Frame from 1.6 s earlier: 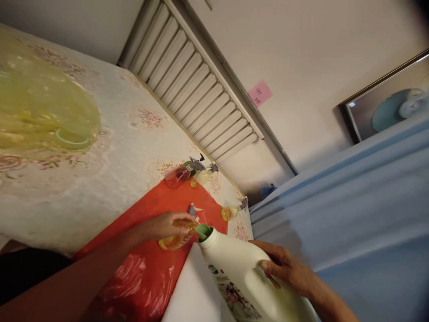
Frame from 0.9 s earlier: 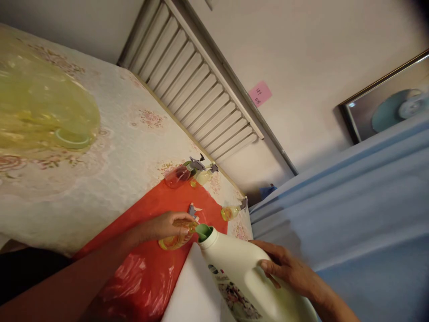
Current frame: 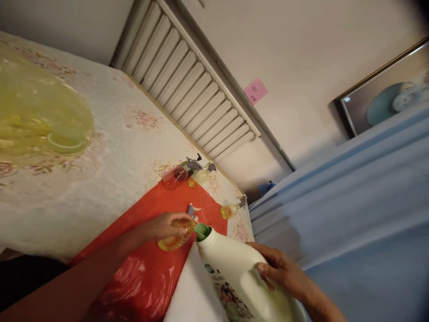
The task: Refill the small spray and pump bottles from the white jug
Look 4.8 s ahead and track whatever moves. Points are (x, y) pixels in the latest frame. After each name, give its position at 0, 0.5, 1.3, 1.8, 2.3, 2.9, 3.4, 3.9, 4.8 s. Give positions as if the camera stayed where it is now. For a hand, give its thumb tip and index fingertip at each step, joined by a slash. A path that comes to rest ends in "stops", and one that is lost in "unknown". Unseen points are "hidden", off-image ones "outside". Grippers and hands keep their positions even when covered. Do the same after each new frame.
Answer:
white detergent jug: (244, 279) (239, 267) (202, 191) (180, 188) stops
small yellow bottle: (174, 239) (176, 238) (182, 233) stops
grey and peach spray head: (192, 211) (192, 211) (192, 211) (192, 211) (192, 211) (200, 216) (246, 205) (243, 198) (217, 214)
left hand: (189, 231)/(194, 223) (189, 230)/(194, 223) (182, 244)/(194, 228) (183, 246)/(195, 226) (181, 244)/(194, 222) (180, 245)/(194, 224) (182, 243)/(193, 223) (182, 242)/(194, 225) unknown
right hand: (256, 266)/(241, 251) (257, 267)/(248, 254) (219, 200)/(221, 190) (196, 199)/(199, 186) (204, 203)/(205, 193) (199, 220)/(197, 219) (239, 215)/(238, 208) (237, 210)/(239, 204) (206, 222)/(207, 214)

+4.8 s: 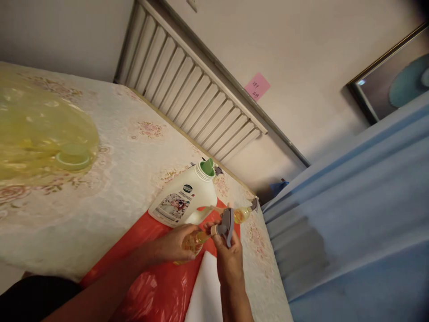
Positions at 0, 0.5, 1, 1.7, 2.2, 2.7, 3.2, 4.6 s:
grey and peach spray head: (226, 224) (216, 230) (212, 230) stops
right hand: (215, 232)/(216, 222) (203, 239)/(204, 228) (200, 240)/(201, 231) (199, 239)/(202, 233) (200, 240)/(203, 234) (203, 240)/(202, 231) (200, 239)/(202, 231) (201, 240)/(200, 234)

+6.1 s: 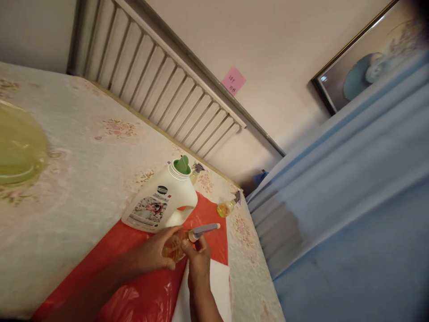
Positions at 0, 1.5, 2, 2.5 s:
small yellow bottle: (174, 247) (220, 208) stops
grey and peach spray head: (202, 231) (232, 196) stops
left hand: (168, 262)/(183, 226) (171, 263)/(180, 243) stops
right hand: (183, 241)/(186, 235) (223, 190)/(226, 189) unknown

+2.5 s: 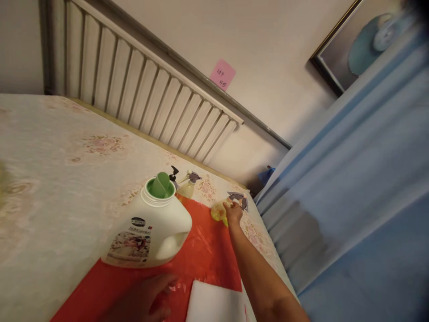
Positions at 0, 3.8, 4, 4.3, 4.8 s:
small yellow bottle: (227, 219) (240, 222) stops
grey and peach spray head: (239, 202) (249, 205) stops
ribbed pale green bottle: (186, 190) outside outside outside outside
grey and pale green spray head: (194, 177) outside outside outside outside
right hand: (230, 200)/(233, 199) outside outside outside outside

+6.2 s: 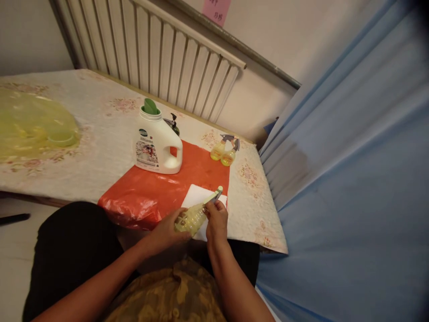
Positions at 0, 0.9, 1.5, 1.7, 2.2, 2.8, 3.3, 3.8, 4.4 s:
ribbed pale green bottle: (191, 220) (186, 229) (184, 233) (183, 235) (183, 236) stops
grey and pale green spray head: (214, 198) (212, 198) (207, 199) (206, 198) (204, 201) (203, 202) (202, 202) stops
left hand: (191, 232)/(189, 210) (183, 229)/(190, 215) (187, 234)/(190, 211) (187, 230)/(194, 214) (186, 234)/(191, 214) (187, 234)/(190, 218) (189, 228)/(192, 219) stops
right hand: (207, 201)/(208, 202) (203, 200)/(204, 197) (197, 203)/(198, 199) (198, 203)/(197, 199) (193, 206)/(195, 202) (190, 208)/(194, 203) (191, 207)/(193, 205) (189, 208)/(192, 206) (188, 209)/(191, 207)

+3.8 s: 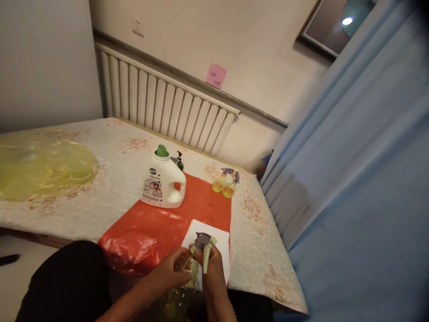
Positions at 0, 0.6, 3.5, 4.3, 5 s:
ribbed pale green bottle: (182, 285) (182, 285) (176, 268) (170, 218) (165, 219)
grey and pale green spray head: (204, 242) (203, 244) (211, 233) (233, 205) (226, 204)
left hand: (189, 277)/(194, 259) (192, 277)/(193, 261) (182, 265)/(192, 247) (176, 217)/(183, 208) (167, 222)/(178, 210)
right hand: (192, 248)/(194, 246) (190, 249)/(194, 247) (199, 236)/(203, 234) (225, 201)/(229, 202) unknown

